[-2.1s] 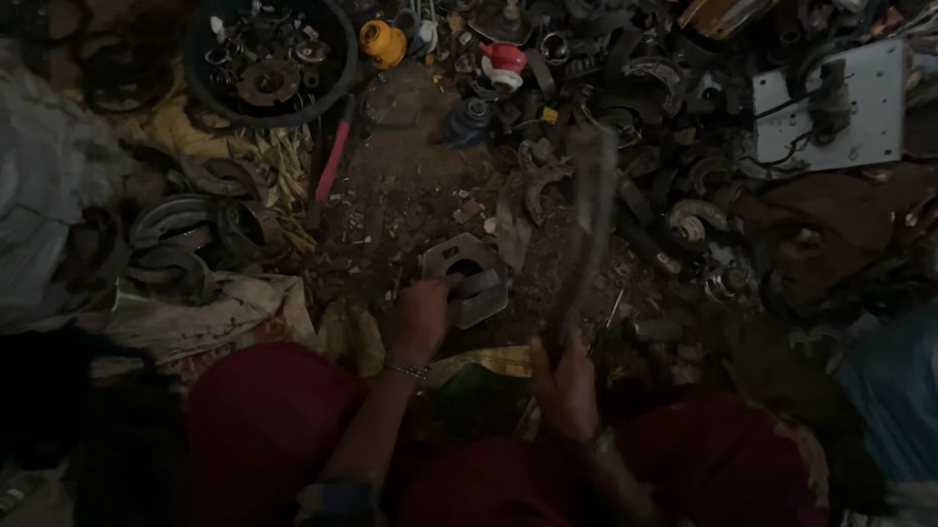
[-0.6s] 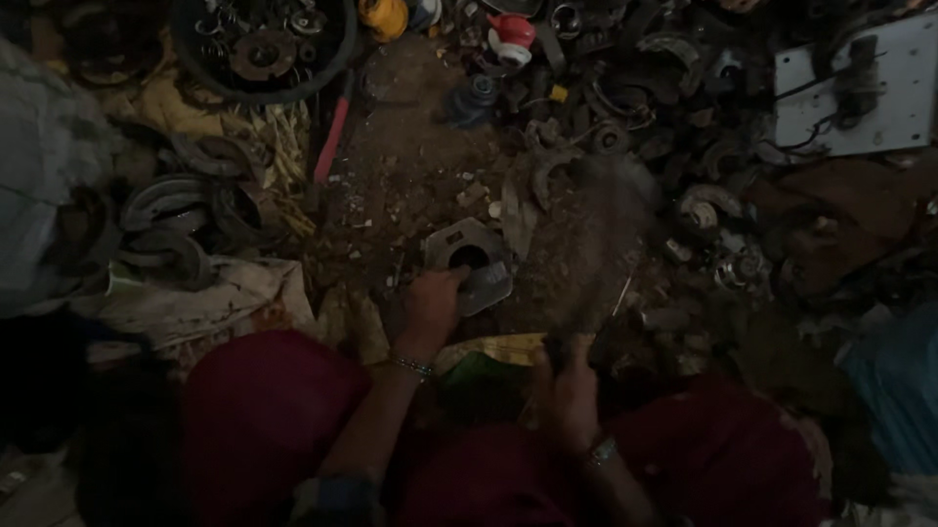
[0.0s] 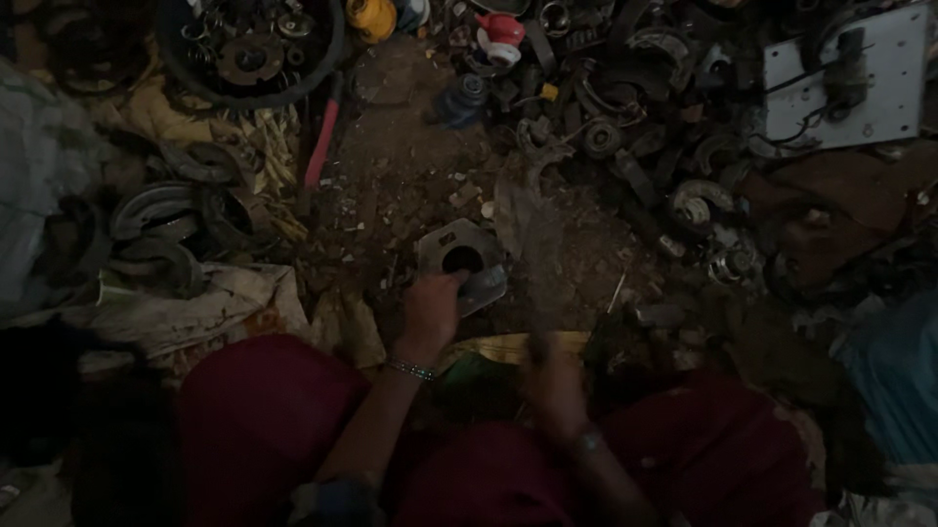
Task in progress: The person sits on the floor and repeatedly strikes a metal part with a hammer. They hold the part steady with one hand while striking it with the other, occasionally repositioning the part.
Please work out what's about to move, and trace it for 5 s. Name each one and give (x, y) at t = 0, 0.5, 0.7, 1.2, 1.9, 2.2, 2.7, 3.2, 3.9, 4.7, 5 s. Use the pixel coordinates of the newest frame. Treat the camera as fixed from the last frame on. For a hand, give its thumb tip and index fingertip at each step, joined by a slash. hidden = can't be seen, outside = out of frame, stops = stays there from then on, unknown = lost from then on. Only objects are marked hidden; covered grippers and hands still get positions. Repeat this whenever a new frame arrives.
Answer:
curved metal brake shoe: (482, 280) (478, 278) (481, 285) (470, 287) (478, 281) (470, 283) (479, 274) (465, 256) (476, 273) (482, 263) (489, 264)
curved machete blade: (539, 263) (537, 267) (516, 284) (533, 287) (595, 264) (543, 287) stops
left hand: (442, 296)/(459, 273) (440, 295)/(448, 280) (446, 290)/(439, 301) (443, 286)/(440, 291) (446, 290)/(438, 312) (445, 289)/(439, 306) (480, 285)/(473, 258) (451, 252)/(436, 247) (474, 258)/(446, 243) (461, 258)/(458, 284) (475, 256)/(470, 281)
right hand: (524, 351)/(540, 334) (526, 348)/(541, 336) (522, 355)/(532, 345) (525, 358)/(542, 336) (538, 354)/(565, 335) (531, 356)/(546, 341) (522, 352)/(522, 348) (520, 353)/(520, 342) (518, 354)/(521, 339) (542, 336)/(530, 350) (542, 337)/(531, 343)

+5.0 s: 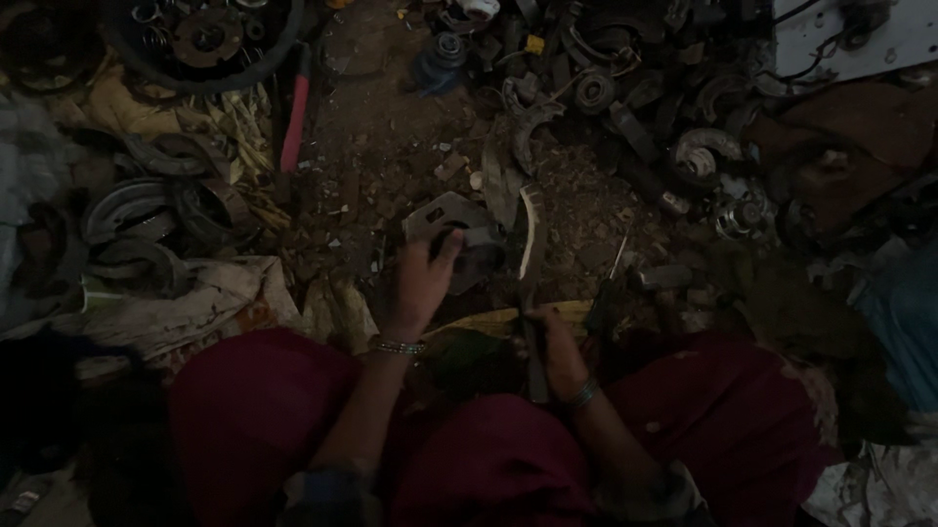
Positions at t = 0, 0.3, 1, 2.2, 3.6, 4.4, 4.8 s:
curved metal brake shoe: (473, 237) (477, 243) (475, 251) (486, 257) (463, 255) (467, 259) (475, 257)
curved machete blade: (529, 261) (529, 261) (508, 250) (650, 226) (546, 249) (644, 275) (710, 292)
left hand: (458, 230)/(456, 256) (458, 226)/(445, 268) (461, 233)/(446, 269) (475, 248)/(463, 239) (448, 238)/(437, 254) (452, 243)/(443, 259) (462, 245)/(445, 250)
right hand: (534, 308)/(524, 314) (522, 317)/(516, 326) (511, 339)/(521, 312) (553, 340)/(572, 319) (534, 349)/(545, 326) (520, 353)/(531, 329) (547, 348)/(552, 340)

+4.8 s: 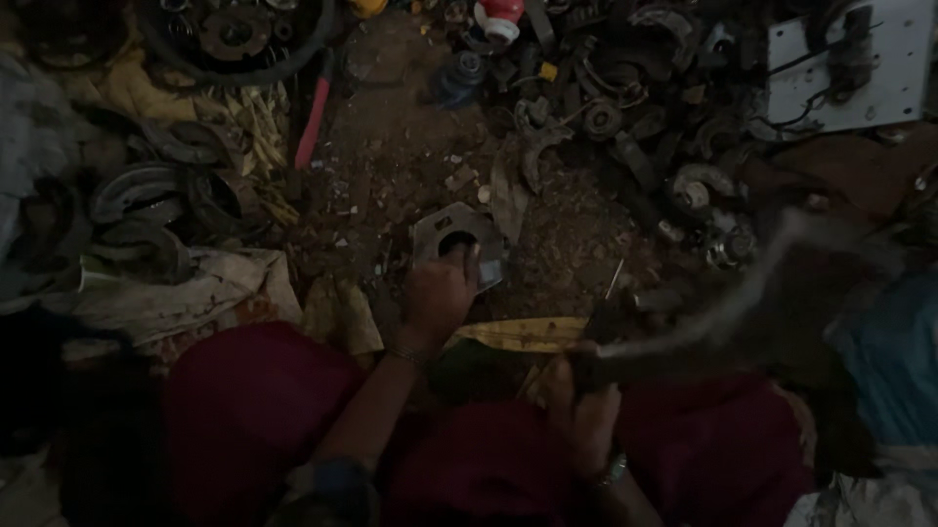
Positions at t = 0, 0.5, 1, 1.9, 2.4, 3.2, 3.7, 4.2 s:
curved machete blade: (718, 322) (745, 297) (705, 285) (652, 238) (612, 231) (506, 269) (505, 271) (548, 251)
left hand: (476, 259)/(457, 262) (473, 254)/(456, 255) (468, 253)/(455, 259) (475, 266)/(459, 260) (479, 264)/(457, 281) (482, 259)/(452, 277) (468, 248)/(445, 293) (460, 233)/(445, 286)
right hand: (554, 366)/(558, 358) (573, 348)/(590, 333) (561, 354)/(563, 351) (566, 356)/(590, 343) (553, 355)/(587, 336) (509, 363)/(521, 353) (508, 357)/(523, 336) (523, 352)/(547, 323)

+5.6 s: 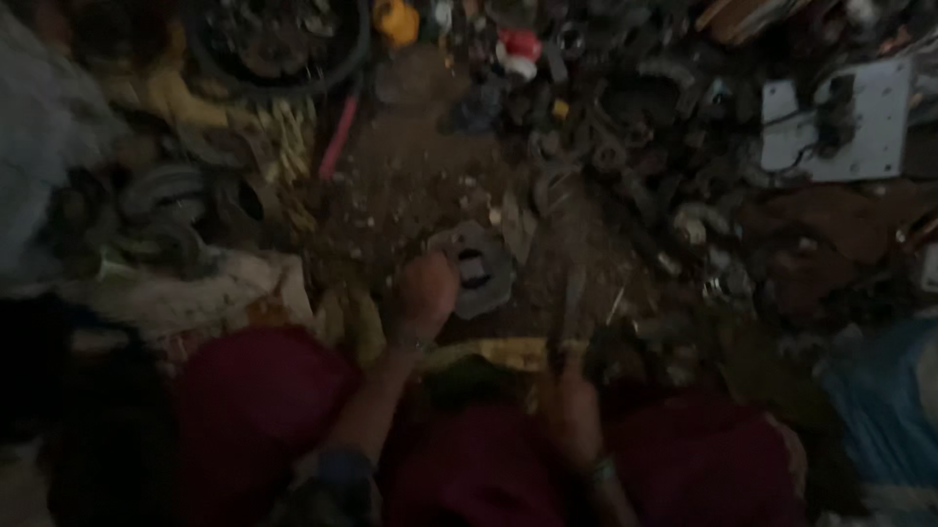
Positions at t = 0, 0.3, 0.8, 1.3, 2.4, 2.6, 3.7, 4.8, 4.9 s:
curved metal brake shoe: (469, 269) (478, 268) (487, 283) (489, 281) (491, 281) (490, 281) (483, 273) (480, 277) (476, 282)
curved machete blade: (569, 285) (688, 339) (735, 378) (754, 387) (592, 279) (572, 266) (534, 274) (525, 284) (574, 283)
left hand: (451, 247)/(442, 283) (458, 245)/(443, 290) (476, 261)/(454, 299) (478, 259)/(455, 301) (484, 264)/(461, 301) (475, 262)/(462, 293) (462, 252)/(449, 294) stops
right hand: (547, 373)/(562, 353) (549, 370)/(554, 368) (557, 377)/(569, 363) (563, 360)/(582, 345) (542, 375)/(552, 364) (543, 370)/(556, 362) (516, 375)/(525, 367) (527, 368)/(539, 344) (552, 375)/(567, 347)

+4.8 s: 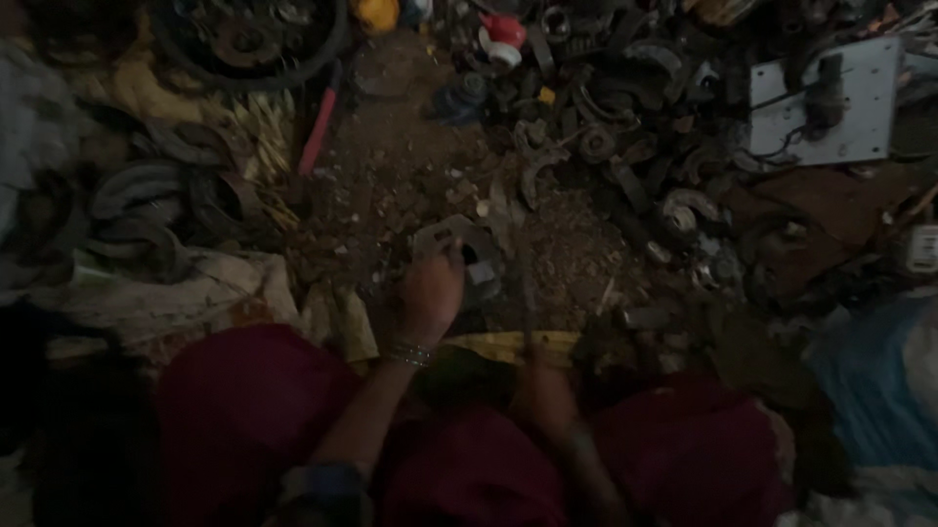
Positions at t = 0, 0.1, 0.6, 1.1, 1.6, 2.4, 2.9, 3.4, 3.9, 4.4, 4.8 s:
curved metal brake shoe: (478, 272) (474, 277) (478, 271) (463, 267) (479, 272) (483, 274) (483, 277) (481, 277) (474, 270) (469, 277) (482, 249)
curved machete blade: (523, 278) (572, 277) (605, 251) (623, 244) (617, 263) (512, 276) (518, 279) (525, 277) (535, 282) (531, 292) (542, 285)
left hand: (462, 245)/(448, 294) (460, 249)/(445, 291) (462, 248)/(446, 285) (450, 249)/(433, 292) (462, 246)/(444, 292) (467, 259)/(451, 296) (473, 256)/(451, 301) (469, 253)/(449, 299) (457, 245)/(447, 287) (453, 250)/(434, 291) (480, 284)/(461, 271)
right hand: (524, 363)/(536, 339) (549, 370)/(564, 342) (550, 364)/(566, 342) (563, 368)/(567, 351) (543, 363)/(557, 351) (526, 365)/(530, 346) (517, 355)/(526, 350) (519, 356)/(526, 345) (528, 355)/(528, 352) (526, 360)/(527, 355) (528, 330)/(529, 334)

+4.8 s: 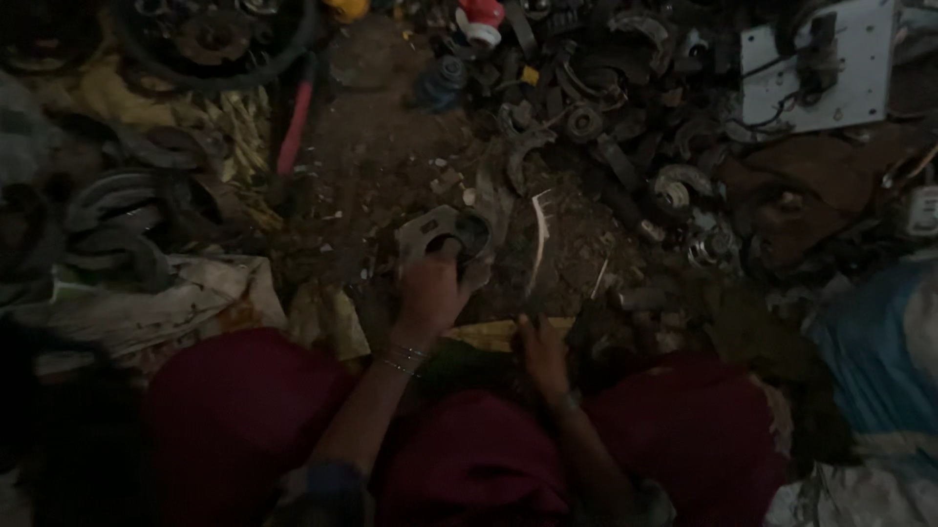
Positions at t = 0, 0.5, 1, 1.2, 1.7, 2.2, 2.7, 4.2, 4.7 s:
curved metal brake shoe: (471, 239) (471, 243) (471, 248) (476, 245) (486, 247) (484, 254) hidden (469, 242) (469, 240)
heavy steel-headed hammer: (640, 299) (640, 299) (640, 299) (652, 302) (662, 306) (665, 309) (568, 254) (515, 225) (649, 232)
left hand: (471, 274)/(451, 262) (464, 288)/(449, 267) (458, 289)/(453, 272) (461, 293)/(454, 275) (461, 292)/(462, 265) (463, 295)/(469, 261) (512, 276)/(515, 233) (444, 287)/(444, 289) (445, 291)/(447, 285)
right hand: (522, 317)/(524, 321) (519, 311)/(532, 300) (641, 295)/(653, 293) (642, 307)/(659, 311) (641, 311)/(677, 322) (661, 309)/(666, 318) (569, 283)/(592, 252) (518, 316)/(536, 297) (568, 315)/(587, 294)

